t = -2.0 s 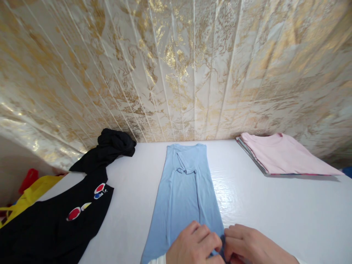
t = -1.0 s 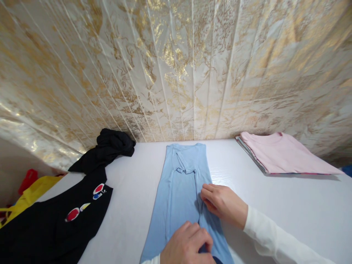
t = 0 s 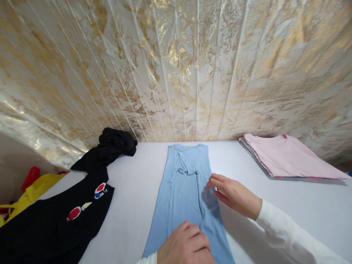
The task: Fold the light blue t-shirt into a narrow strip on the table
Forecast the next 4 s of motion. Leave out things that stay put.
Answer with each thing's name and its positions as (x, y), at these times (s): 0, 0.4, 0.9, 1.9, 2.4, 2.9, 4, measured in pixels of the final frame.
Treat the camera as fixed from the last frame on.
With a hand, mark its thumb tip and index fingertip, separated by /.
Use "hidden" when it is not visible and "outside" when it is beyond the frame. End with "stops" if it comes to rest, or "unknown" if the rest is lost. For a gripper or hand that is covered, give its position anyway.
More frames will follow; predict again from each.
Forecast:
light blue t-shirt: (187, 196) (187, 193) (188, 192) (186, 192) (187, 192) (186, 186) (191, 180)
left hand: outside/(212, 262) outside/(206, 260) (214, 246)/(225, 239) (209, 256)/(215, 238) (214, 256)/(230, 251) (207, 225)/(218, 218) (183, 160)/(182, 151)
right hand: (218, 190)/(208, 192) (204, 169)/(201, 170) (204, 172)/(200, 161) (192, 168)/(197, 155) (193, 163)/(198, 152) (201, 173)/(197, 161) (197, 160)/(198, 149)

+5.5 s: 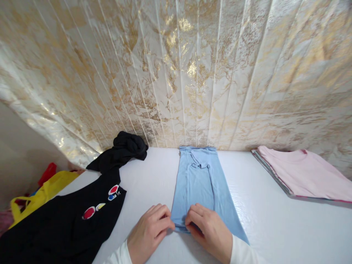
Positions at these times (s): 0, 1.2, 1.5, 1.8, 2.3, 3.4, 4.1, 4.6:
left hand: (166, 225)/(172, 233) (169, 229)/(175, 234) (170, 228)/(173, 232) (170, 228)/(174, 230) (168, 227)/(172, 233) (176, 227)/(184, 232) (176, 233)/(183, 239) (180, 226)/(184, 236)
right hand: (189, 225)/(188, 231) (193, 223)/(186, 227) (189, 198)/(183, 200) (175, 203)/(173, 205) (176, 196)/(175, 199) (180, 181)/(179, 183) (184, 175)/(178, 170) (180, 180)/(178, 169)

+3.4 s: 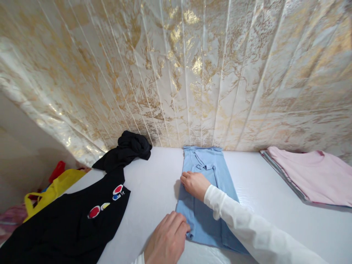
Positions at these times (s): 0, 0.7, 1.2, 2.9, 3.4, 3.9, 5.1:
light blue t-shirt: (207, 191) (206, 193) (206, 193) (203, 197) (203, 198) (205, 199) (205, 201)
left hand: (181, 230)/(189, 235) (181, 236)/(187, 243) (185, 230)/(189, 240) (184, 149)/(182, 147) (186, 149)/(184, 147) (187, 151)/(184, 147) (198, 239)/(193, 202)
right hand: (184, 182)/(183, 184) (189, 176)/(182, 171) (184, 180)/(181, 169) unknown

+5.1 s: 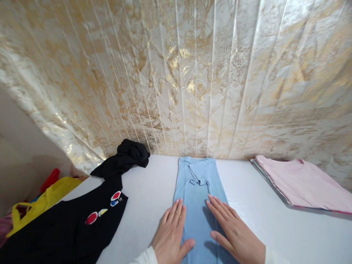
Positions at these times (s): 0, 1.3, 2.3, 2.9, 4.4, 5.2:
left hand: (193, 244)/(188, 207) (199, 180)/(200, 180) (199, 177)/(199, 177) (201, 186)/(202, 181) (187, 181)/(189, 181) (187, 181)/(189, 181)
right hand: (211, 234)/(205, 204) (201, 191)/(203, 174) unknown

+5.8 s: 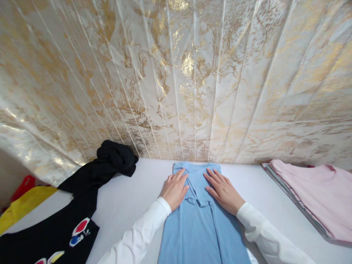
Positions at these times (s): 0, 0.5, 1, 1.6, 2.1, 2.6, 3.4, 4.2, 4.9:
left hand: (187, 186)/(190, 176) (184, 177)/(183, 164) (171, 164)/(174, 163) (177, 161)/(176, 162) (190, 173)/(196, 170) (206, 192)/(214, 182) (208, 192)/(214, 180) (175, 166)/(182, 164) (173, 161)/(176, 162)
right hand: (206, 186)/(203, 174) (206, 182)/(206, 169) (183, 195)/(177, 180) (171, 212)/(168, 188) (219, 167)/(211, 163) (215, 161)/(217, 163) (225, 164)/(222, 164) (197, 192)/(196, 175) (181, 201)/(180, 182)

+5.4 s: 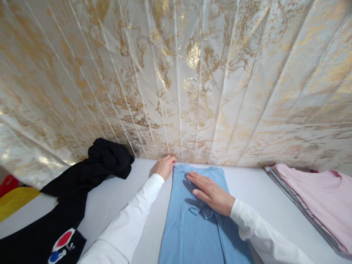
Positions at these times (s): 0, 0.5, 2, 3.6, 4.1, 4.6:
light blue t-shirt: (200, 232) (199, 237) (199, 237) (203, 250) stops
left hand: (173, 163)/(176, 164) (185, 195)/(190, 182) outside outside outside outside
right hand: (192, 194)/(186, 179) (198, 191)/(194, 176) outside/(186, 226) outside outside unknown

